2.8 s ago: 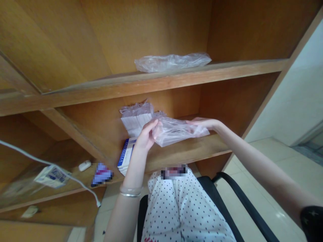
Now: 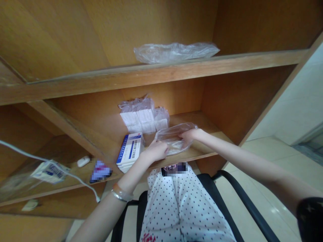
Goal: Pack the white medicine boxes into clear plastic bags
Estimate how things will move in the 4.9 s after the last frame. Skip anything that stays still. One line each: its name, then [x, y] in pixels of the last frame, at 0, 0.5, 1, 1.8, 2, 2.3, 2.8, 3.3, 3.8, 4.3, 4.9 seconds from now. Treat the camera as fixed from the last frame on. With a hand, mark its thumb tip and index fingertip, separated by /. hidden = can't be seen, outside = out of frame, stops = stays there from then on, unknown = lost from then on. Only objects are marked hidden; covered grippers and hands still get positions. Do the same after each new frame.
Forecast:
stack of white and blue medicine boxes: [130, 151] [130, 151] [131, 151] [131, 153] [131, 158] [131, 161] [138, 165] [164, 127] [178, 138] [178, 137] [180, 136]
left hand: [167, 151]/[165, 156] [154, 145]/[152, 141] [145, 163]/[138, 150] [144, 167]/[139, 153] [145, 173]/[138, 158] [143, 175]/[139, 163] [154, 179]/[144, 170] [163, 142]/[155, 136] [156, 141]/[156, 139] [147, 131]/[148, 130] [157, 124]/[161, 126]

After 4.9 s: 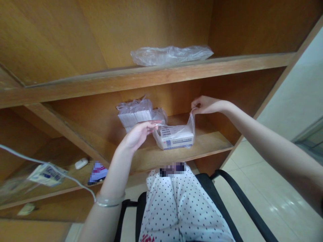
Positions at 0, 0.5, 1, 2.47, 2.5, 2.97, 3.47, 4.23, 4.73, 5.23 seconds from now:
clear plastic bag: [174, 134] [170, 139] [170, 145] [170, 144] [170, 144] [172, 146] [172, 145] [177, 154] [176, 136] [157, 116]
stack of white and blue medicine boxes: [177, 137] [172, 144] [171, 147] [171, 147] [171, 147] [172, 147] [172, 146] [177, 155] [176, 138] [157, 119]
left hand: [154, 126]/[159, 128] [159, 120]/[160, 112] [166, 128]/[167, 122] [156, 130]/[157, 131] [155, 131]/[156, 132] [156, 138]/[155, 142] [157, 140]/[158, 141] [166, 139]/[169, 137] [158, 122]/[159, 121] [158, 130]/[154, 123]
right hand: [192, 116]/[195, 116] [180, 109]/[184, 109] [161, 126]/[162, 132] [171, 130]/[168, 133] [173, 129]/[170, 134] [182, 134]/[182, 138] [182, 134]/[178, 138] unknown

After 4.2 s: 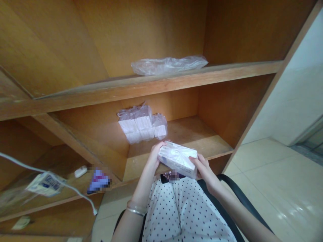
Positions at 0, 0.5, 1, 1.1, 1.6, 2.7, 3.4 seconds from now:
clear plastic bag: [178, 159] [176, 141] [157, 121] stops
stack of white and blue medicine boxes: [178, 160] [176, 142] [158, 124] stops
left hand: [167, 144]/[169, 141] [159, 127]/[159, 126] [158, 135]/[155, 128] [159, 135]/[157, 129] [161, 132]/[159, 129] [158, 133]/[157, 131] [164, 141]/[163, 137]

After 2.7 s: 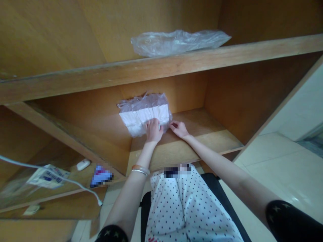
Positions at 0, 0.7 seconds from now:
left hand: [161, 126]/[160, 124] [168, 135]/[167, 130]
right hand: [171, 125]/[169, 126] [170, 131]/[169, 130]

